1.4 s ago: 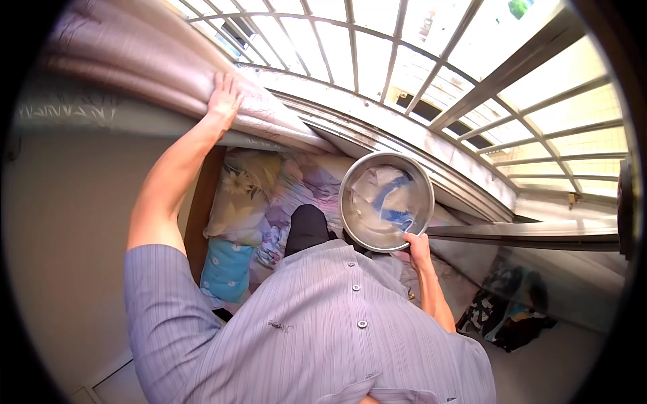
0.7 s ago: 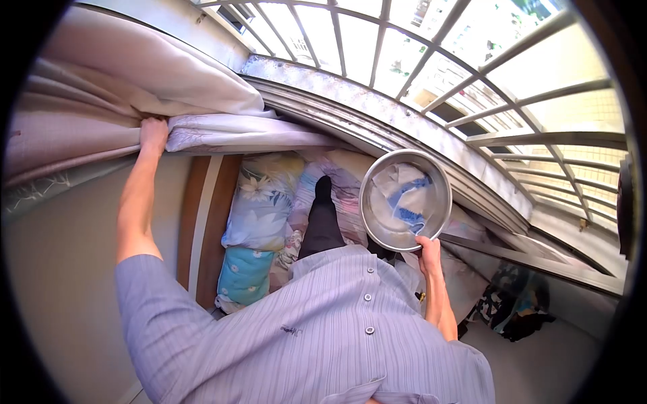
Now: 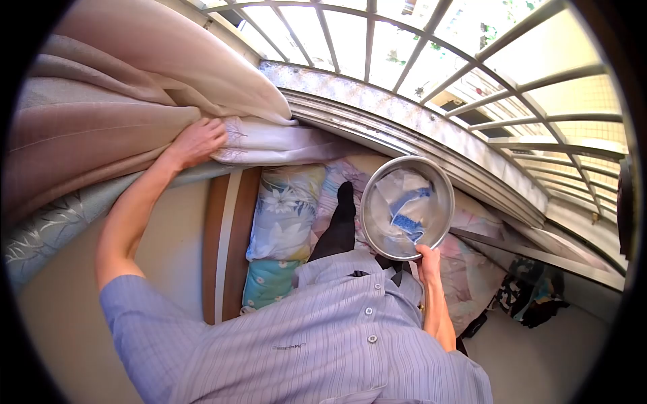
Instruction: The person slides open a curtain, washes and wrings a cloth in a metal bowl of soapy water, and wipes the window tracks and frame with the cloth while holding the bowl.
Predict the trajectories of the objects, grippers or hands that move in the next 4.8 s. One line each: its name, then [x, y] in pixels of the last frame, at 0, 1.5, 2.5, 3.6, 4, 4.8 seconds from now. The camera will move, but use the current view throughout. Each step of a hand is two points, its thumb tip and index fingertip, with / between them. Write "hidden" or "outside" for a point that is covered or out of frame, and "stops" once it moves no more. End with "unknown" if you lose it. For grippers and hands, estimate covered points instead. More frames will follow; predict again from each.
metal bowl: [407, 208] [393, 218] [387, 208] [381, 189] [381, 183] [430, 204]
white and blue cloth: [403, 208] [403, 208] [403, 208] [403, 208] [403, 208] [431, 198]
pale pink curtain: [152, 106] [147, 157] [155, 150] [238, 143] stops
left hand: [208, 155]/[222, 137] [248, 100]/[248, 99] [267, 112]/[271, 115] [353, 184]/[360, 176] [349, 186]/[355, 178] [402, 210]/[410, 199]
right hand: [418, 246]/[417, 246] [398, 253]/[398, 250] [391, 239]/[390, 235] [394, 224]/[390, 224] [422, 204]/[430, 198] [431, 203]/[429, 199]

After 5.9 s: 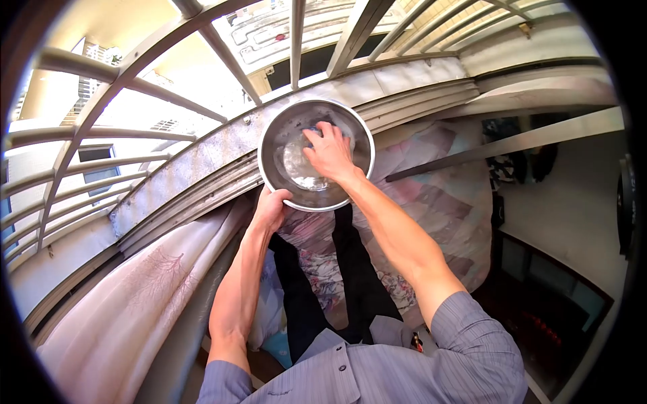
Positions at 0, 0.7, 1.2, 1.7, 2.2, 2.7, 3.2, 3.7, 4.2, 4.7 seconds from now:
metal bowl: [315, 155] [323, 124] [325, 120] [335, 119] [337, 113] [337, 112] [337, 111] [333, 113] [334, 112] [342, 110]
white and blue cloth: [321, 149] [323, 128] [316, 121] [333, 95] [328, 106] [337, 91] [317, 111] [330, 107] [329, 108] [334, 97]
left hand: [291, 194]/[291, 176] [303, 163]/[302, 147] [306, 159]/[300, 140] [315, 157]/[312, 141] [319, 149]/[318, 137] [323, 143]/[316, 135] [324, 147]/[314, 138] [325, 151]/[313, 142] [328, 158]/[321, 154] [321, 151]/[320, 144]
right hand: [307, 153]/[307, 131] [318, 113]/[322, 115] [312, 129]/[306, 117] [328, 111]/[326, 97] [331, 109]/[328, 102] [335, 99]/[338, 87] [314, 118]/[312, 106] [328, 98]/[328, 95] [321, 88]/[321, 90] [320, 91]/[323, 96]

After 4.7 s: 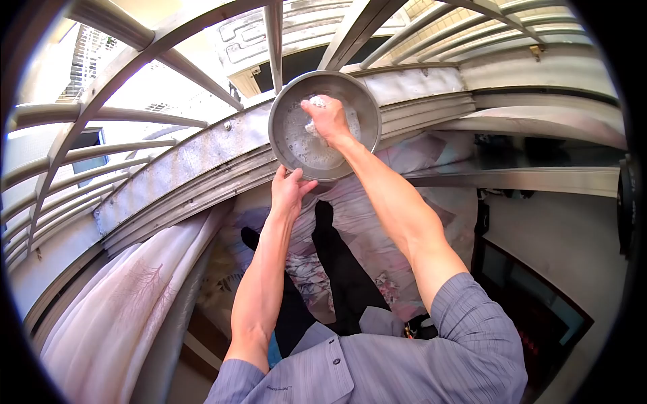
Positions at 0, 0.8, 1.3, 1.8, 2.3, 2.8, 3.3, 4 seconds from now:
white and blue cloth: [316, 113] [324, 110] [325, 119] [325, 122] [325, 119] [325, 123] [328, 116] [334, 116]
left hand: [300, 169]/[299, 160] [311, 161]/[308, 157] [313, 160]/[314, 157] [295, 153]/[297, 148] [301, 158]/[301, 151] [302, 164]/[304, 154] [304, 160]/[302, 154] [312, 164]/[306, 161]
right hand: [302, 104]/[306, 109] [322, 105]/[325, 92] [327, 107]/[325, 96] [329, 108]/[325, 99] [328, 105]/[324, 98] [323, 119]/[320, 109] [334, 105]/[328, 96] [342, 101]/[337, 96]

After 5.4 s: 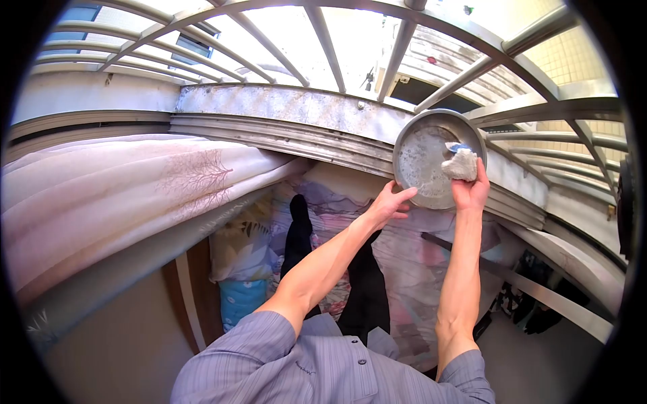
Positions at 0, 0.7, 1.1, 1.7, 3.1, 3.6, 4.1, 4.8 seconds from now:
white and blue cloth: [460, 163] [344, 137] [337, 143] [337, 145] [337, 195] [371, 179] [382, 169] [392, 158]
left hand: [415, 189]/[398, 181] [338, 203]/[327, 197] [273, 146]/[265, 141] [285, 139]/[277, 138] [305, 146]/[304, 143] [342, 166]/[343, 162] [367, 171]/[360, 169] [357, 165]/[356, 168]
right hand: [479, 158]/[472, 151] [351, 136]/[355, 121] [339, 141]/[350, 131] [339, 142]/[349, 133] [358, 185]/[345, 178] [395, 181]/[388, 168] [411, 174]/[401, 154] [427, 155]/[409, 137]

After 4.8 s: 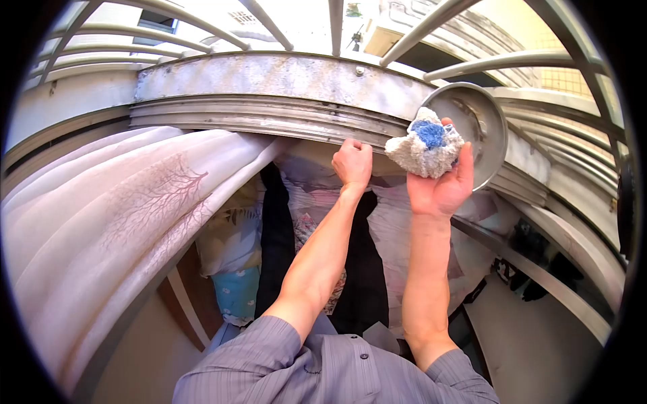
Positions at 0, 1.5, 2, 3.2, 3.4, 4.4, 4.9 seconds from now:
white and blue cloth: [426, 145] [329, 118] [294, 117] [281, 118] [261, 113] [131, 113] [161, 112]
pale pink curtain: [111, 227] [111, 227] [111, 227] [73, 240] [79, 242] [81, 222] [81, 227]
left hand: [362, 144]/[360, 148] [198, 101]/[193, 92] [194, 129]/[191, 127] [164, 132]/[148, 122] [153, 152]/[134, 141] [114, 152]/[109, 155] [118, 156]/[112, 157]
right hand: [471, 146]/[447, 120] [350, 103]/[340, 97] [310, 99]/[304, 95] [293, 98]/[288, 93] [270, 94]/[269, 89] [135, 129]/[129, 125] [171, 126]/[162, 124]

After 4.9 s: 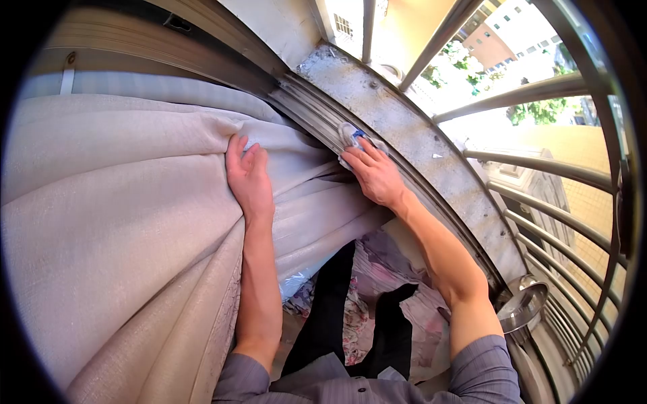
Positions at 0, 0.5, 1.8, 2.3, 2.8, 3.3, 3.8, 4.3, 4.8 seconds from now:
white and blue cloth: [354, 139] [370, 144] [284, 75] [280, 56] [300, 73] [349, 108] [314, 83] [394, 150] [292, 81]
pale pink curtain: [131, 222] [122, 231] [123, 216] [123, 216] [126, 219] [121, 220] [128, 210] [133, 208] [134, 213]
left hand: [261, 149]/[239, 135] [250, 159]/[226, 147] [249, 149]/[233, 133] [250, 150]/[237, 134] [260, 150]/[250, 138] [260, 154]/[249, 139] [277, 144]/[268, 125] [266, 113]/[238, 103] [261, 124]/[237, 114]
right hand: [357, 170]/[347, 155] [379, 146]/[373, 128] [272, 99]/[265, 92] [277, 80]/[266, 57] [291, 96]/[291, 88] [340, 134]/[342, 128] [308, 109]/[311, 107] [390, 171]/[389, 165] [280, 108]/[277, 100]

